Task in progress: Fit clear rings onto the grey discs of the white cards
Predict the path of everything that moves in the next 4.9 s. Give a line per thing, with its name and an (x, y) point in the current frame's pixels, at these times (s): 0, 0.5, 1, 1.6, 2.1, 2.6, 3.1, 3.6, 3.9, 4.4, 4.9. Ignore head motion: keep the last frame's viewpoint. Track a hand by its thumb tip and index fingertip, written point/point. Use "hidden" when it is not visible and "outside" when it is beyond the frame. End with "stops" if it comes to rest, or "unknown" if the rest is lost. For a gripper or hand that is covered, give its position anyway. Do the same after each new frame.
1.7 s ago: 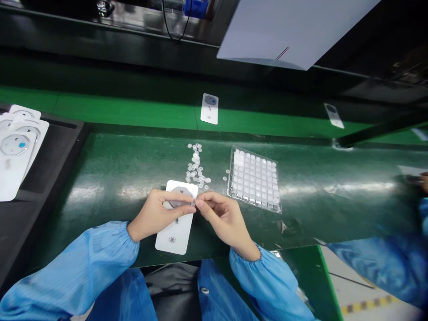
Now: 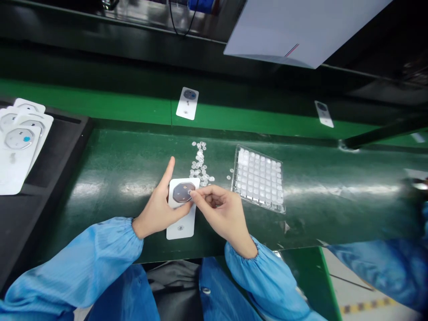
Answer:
left hand: (193, 203)/(170, 158) (193, 200)/(174, 161) (194, 196)/(178, 165) (193, 197)/(180, 167) (196, 198)/(186, 170) (196, 202)/(191, 178) (191, 187)/(194, 177) (191, 194)/(193, 175) (192, 197)/(194, 179) (190, 189)/(190, 178) (190, 195)/(193, 178)
right hand: (191, 193)/(192, 200) (191, 193)/(204, 194) (196, 190)/(195, 197) (191, 194)/(197, 197) (192, 202)/(197, 202) (194, 204)/(199, 206) (199, 192)/(197, 184) (198, 197)/(189, 187) (199, 195)/(192, 193) (199, 195)/(198, 186) (197, 199)/(189, 192)

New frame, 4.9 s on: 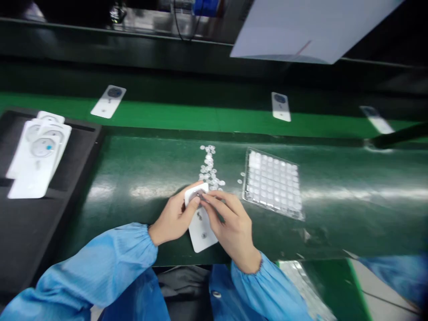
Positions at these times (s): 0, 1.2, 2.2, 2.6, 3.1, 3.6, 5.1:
white card with grey disc: (201, 218) (198, 217) (197, 217) (198, 216) (198, 215) (199, 214) (142, 78)
white card with grey disc: (108, 102) (108, 102) (108, 102) (108, 102) (108, 102) (108, 102) outside
small clear ring: hidden (213, 198) (208, 202) (205, 199) (204, 199) hidden hidden
left hand: (200, 199)/(203, 182) (203, 200)/(207, 191) (209, 210)/(209, 189) (207, 209)/(208, 183) (204, 208)/(205, 180) (205, 197)/(191, 169) (51, 45)/(51, 48)
right hand: (207, 203)/(199, 196) (215, 201)/(212, 198) (209, 206)/(208, 207) (208, 202)/(206, 204) (205, 201)/(204, 203) (208, 197)/(203, 197) (152, 158)/(149, 165)

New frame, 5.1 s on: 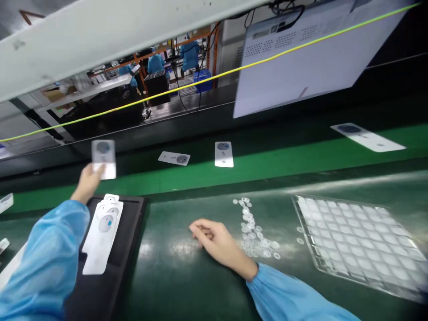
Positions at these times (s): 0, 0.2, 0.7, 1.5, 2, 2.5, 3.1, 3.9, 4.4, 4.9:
white card with grey disc: (104, 159) (189, 240) outside (239, 310) (242, 311) (244, 311) (248, 308) (253, 307) (256, 308) (255, 311)
small blue sticker: hidden (200, 210) (243, 268) hidden hidden (245, 267) (245, 266) hidden hidden hidden
left hand: (123, 163)/(121, 162) (182, 238)/(183, 227) (250, 274)/(233, 251) (242, 268)/(232, 252) (240, 271)/(239, 250) (244, 272)/(234, 241) (246, 270)/(231, 238) (251, 278)/(250, 270) (253, 276)/(252, 269) (252, 275)/(252, 266)
right hand: (190, 229)/(189, 234) (205, 250)/(196, 239) (249, 306)/(250, 315) (255, 281)/(242, 269) (250, 270)/(243, 269) (252, 267)/(242, 263) (256, 264)/(252, 266) (245, 267)/(239, 259) (253, 269)/(252, 249) (255, 268)/(247, 263)

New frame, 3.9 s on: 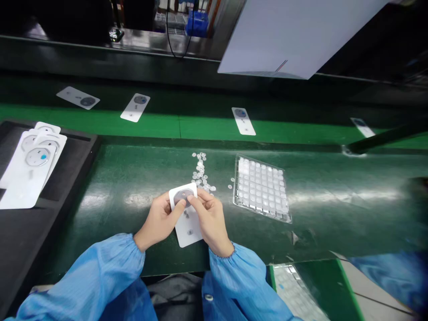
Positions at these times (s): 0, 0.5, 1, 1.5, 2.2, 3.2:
small blue sticker: hidden hidden hidden (190, 197) (190, 197) (234, 219)
left hand: (189, 202)/(189, 199) (191, 201)/(191, 198) (190, 201)/(191, 196) (192, 201)/(191, 195) (191, 200)/(191, 194) (192, 201)/(188, 185)
right hand: (187, 195)/(183, 192) (192, 197)/(196, 184) (194, 197)/(189, 194) (197, 198)/(192, 194) (201, 199)/(196, 199) (242, 219)/(239, 225)

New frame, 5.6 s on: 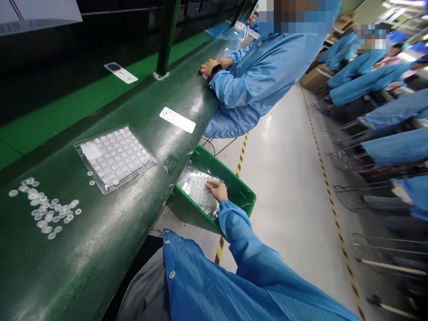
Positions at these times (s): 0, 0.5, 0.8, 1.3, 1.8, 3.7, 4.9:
white card with grey disc: hidden hidden hidden (17, 295) outside (26, 306) outside
right hand: (204, 182)/(206, 181) (205, 183)/(207, 182) (216, 178)/(213, 177) (45, 261)/(50, 262) (38, 285)/(50, 287) (125, 216)/(122, 212) unknown

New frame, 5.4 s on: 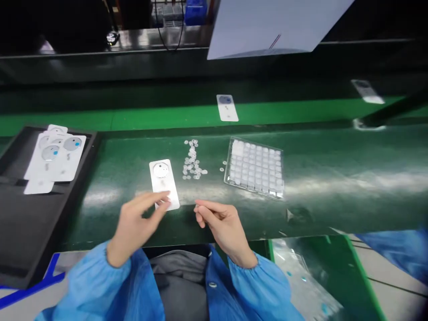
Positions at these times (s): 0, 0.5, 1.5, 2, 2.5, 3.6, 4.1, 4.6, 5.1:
white card with grey disc: (164, 185) (164, 185) (170, 199) (173, 206) (174, 204) (174, 207) (113, 107) (101, 108) (101, 108)
white card with grey disc: (227, 108) (227, 108) (227, 108) (227, 108) (227, 108) (227, 108) (227, 108) (198, 152) (168, 196)
small clear ring: hidden (193, 217) (193, 197) (185, 201) (184, 194) hidden hidden hidden hidden
left hand: (160, 199)/(161, 187) (187, 222)/(196, 219) (175, 188)/(171, 170) (184, 203)/(187, 199) (183, 200)/(178, 169) (180, 194)/(179, 193) (128, 97)/(111, 84) unknown
right hand: (196, 207)/(192, 202) (193, 214)/(190, 220) (193, 196)/(193, 206) (186, 198)/(185, 205) (185, 195)/(185, 198) (187, 191)/(182, 192) (194, 192)/(183, 199) (194, 193)/(182, 198) (171, 201)/(166, 205)

